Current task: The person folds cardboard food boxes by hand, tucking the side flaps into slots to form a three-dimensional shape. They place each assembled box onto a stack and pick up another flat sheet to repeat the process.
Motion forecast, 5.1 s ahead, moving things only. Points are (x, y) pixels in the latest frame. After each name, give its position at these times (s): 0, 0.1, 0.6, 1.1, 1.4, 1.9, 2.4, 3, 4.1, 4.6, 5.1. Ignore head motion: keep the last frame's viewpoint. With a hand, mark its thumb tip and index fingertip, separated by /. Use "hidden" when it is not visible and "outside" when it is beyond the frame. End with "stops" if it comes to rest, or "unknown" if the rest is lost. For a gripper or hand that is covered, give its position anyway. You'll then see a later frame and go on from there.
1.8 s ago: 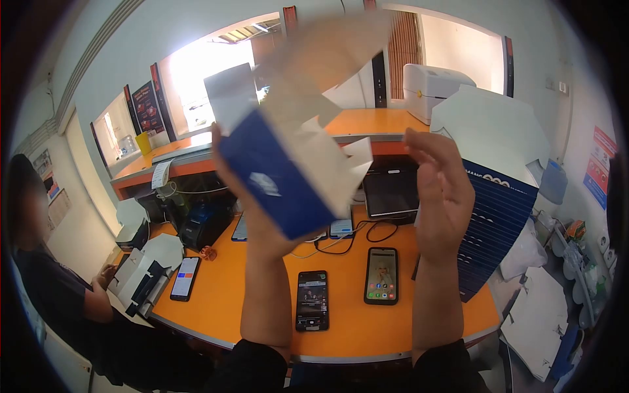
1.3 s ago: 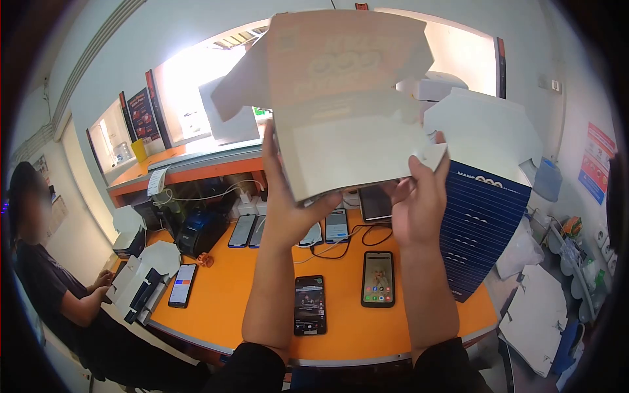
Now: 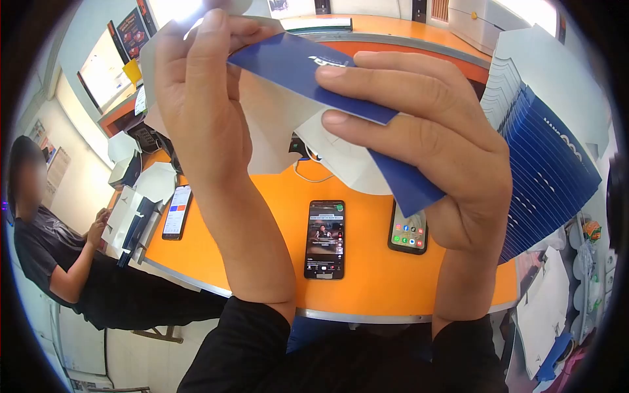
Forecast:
blue and orange cardboard food box: (310, 103) (306, 98) (338, 58) (297, 19) (286, 22) (316, 17) outside (379, 14) (446, 70) (409, 42) outside
left hand: (202, 20)/(217, 5) (234, 8)/outside (285, 20)/(296, 19) (275, 11)/outside (298, 5)/outside (326, 4)/outside (377, 32)/outside (347, 25)/(358, 13) (390, 88)/(371, 26) (374, 51)/(340, 0) (363, 21)/outside
right hand: (354, 173)/(341, 122) (350, 172)/(338, 117) (336, 138)/(314, 104) (383, 119)/(385, 41) (354, 143)/(335, 72) (379, 110)/(370, 43) (420, 118)/(500, 11) (387, 130)/outside (460, 88)/(473, 63) (399, 165)/(426, 32) unknown

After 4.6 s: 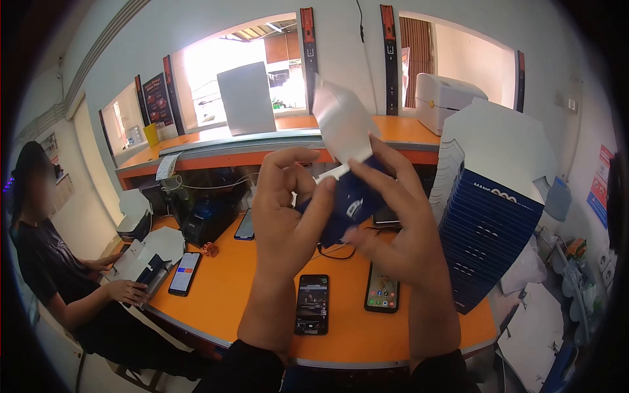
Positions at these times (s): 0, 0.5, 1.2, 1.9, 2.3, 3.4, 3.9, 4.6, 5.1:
blue and orange cardboard food box: (344, 177) (379, 146) (375, 129) (379, 125) (383, 123) (528, 138) (518, 143) (517, 150) (513, 151)
left hand: (329, 182)/(313, 155) (318, 179)/(296, 136) (318, 175)/(330, 144) (327, 191)/(312, 129) (309, 174)/(314, 132) (486, 153)/(483, 134) (469, 159)/(460, 163) (474, 163)/(463, 165) (470, 165)/(461, 161)
right hand: (338, 238)/(352, 171) (414, 208)/(451, 130) (463, 178)/(443, 126) (475, 170)/(445, 138) (478, 179)/(442, 136) (566, 187)/(553, 173) (554, 194)/(546, 178) (544, 197)/(548, 201) (540, 195)/(548, 204)

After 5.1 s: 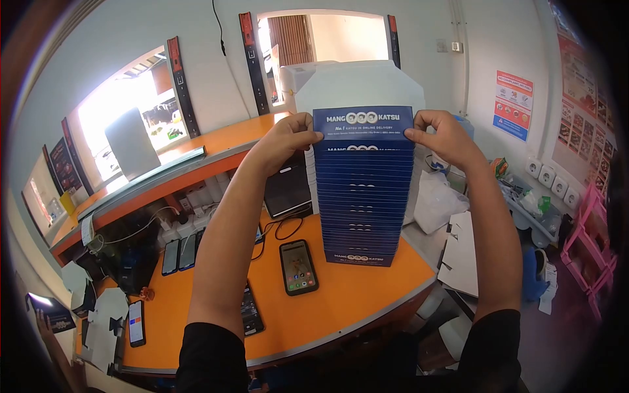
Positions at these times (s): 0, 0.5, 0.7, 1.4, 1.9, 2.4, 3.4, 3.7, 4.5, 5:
blue and orange cardboard food box: (362, 106) (361, 111) (362, 114) (364, 121) stops
blue and orange cardboard food box: (470, 253) (470, 253) (470, 253) (470, 253) (470, 253) (470, 253) (470, 253) (470, 253) (482, 259) (483, 246)
left hand: (321, 135)/(313, 134) (320, 136)/(323, 115) (325, 133)/(327, 125) (314, 121)/(330, 131) (313, 131)/(325, 123) (308, 129)/(325, 123) (311, 138)/(316, 126) (317, 142)/(321, 129) (170, 176)/(175, 146) (111, 199)/(123, 166)
right hand: (405, 134)/(420, 139) (408, 130)/(413, 133) (403, 133)/(400, 125) (416, 127)/(405, 129) (414, 137)/(402, 141) (411, 140)/(400, 126) (410, 148)/(414, 130) (414, 140)/(413, 131) (461, 301)/(467, 258) (499, 242)/(501, 242)

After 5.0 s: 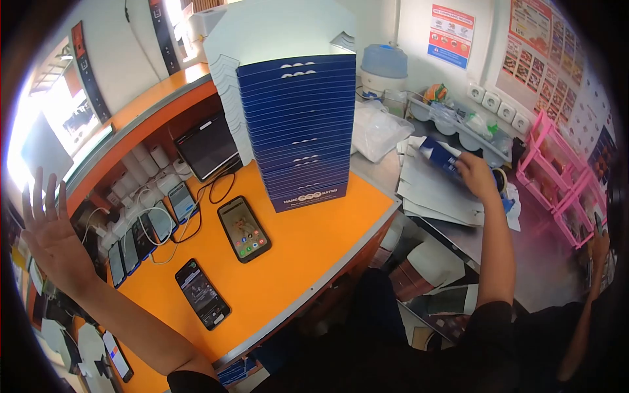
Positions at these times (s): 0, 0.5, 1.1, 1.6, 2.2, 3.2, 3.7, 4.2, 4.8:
blue and orange cardboard food box: (440, 167) (476, 20) (60, 178) (40, 171) (59, 144) (60, 147) (48, 148) (42, 162) (142, 71)
left hand: (24, 228)/(28, 181) (49, 216)/(65, 166) (52, 202)/(62, 166) (76, 174)/(74, 159) (84, 169)/(91, 146) (101, 163)/(113, 147) (129, 159)/(96, 149) (134, 159)/(96, 155) (154, 167)/(88, 135)
right hand: (458, 162)/(459, 162) (512, 61)/(509, 44) (134, 163)/(124, 164) (101, 194)/(107, 186) (134, 159)/(136, 156) (128, 154)/(122, 131) (138, 163)/(113, 156) (147, 179)/(115, 160) (122, 147)/(130, 126)

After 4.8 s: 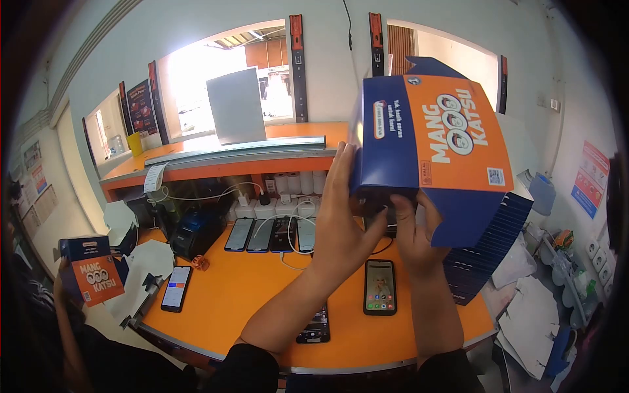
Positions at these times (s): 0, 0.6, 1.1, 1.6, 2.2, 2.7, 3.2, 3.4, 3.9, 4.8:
blue and orange cardboard food box: (428, 147) (424, 152) (415, 174) (398, 143) (329, 197) (322, 193) (314, 196) (304, 196) (302, 197) (323, 172)
left hand: (384, 214)/(345, 150) (397, 215)/(357, 154) (386, 209)/(336, 152) (328, 180)/(357, 166) (256, 173)/(279, 154) (260, 173)/(267, 176) (291, 171)/(315, 161) (278, 165)/(295, 152) (321, 183)/(327, 178) (309, 182)/(321, 159)
right hand: (391, 193)/(400, 180) (388, 200)/(400, 178) (387, 209)/(402, 183) (453, 187)/(461, 156) (368, 233)/(364, 212) (344, 240)/(353, 222) (343, 249)/(342, 234) (346, 259)/(350, 231) (332, 247)/(328, 216) (366, 217)/(398, 159)

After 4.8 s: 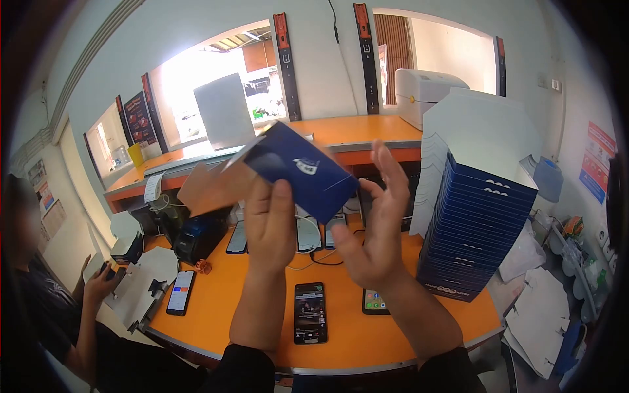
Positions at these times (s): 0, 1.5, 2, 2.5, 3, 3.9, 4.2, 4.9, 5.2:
blue and orange cardboard food box: (290, 175) (321, 139) (359, 144) (329, 158) (327, 155) (357, 150) (356, 143) (528, 117) (502, 126)
left hand: (278, 185)/(292, 161) (313, 175)/(305, 194) (337, 191)/(322, 204) (335, 190)/(316, 198) (326, 191)/(314, 197) (317, 217)/(286, 140) (326, 212)/(280, 139) (304, 210)/(287, 135) (373, 222)/(371, 173)
right hand: (338, 219)/(368, 154) (372, 199)/(383, 186) (375, 178)/(382, 164) (348, 196)/(341, 188) (307, 256)/(318, 168) (450, 206)/(448, 124) (407, 214)/(428, 125) (566, 154)/(566, 138) (545, 154)/(539, 134)

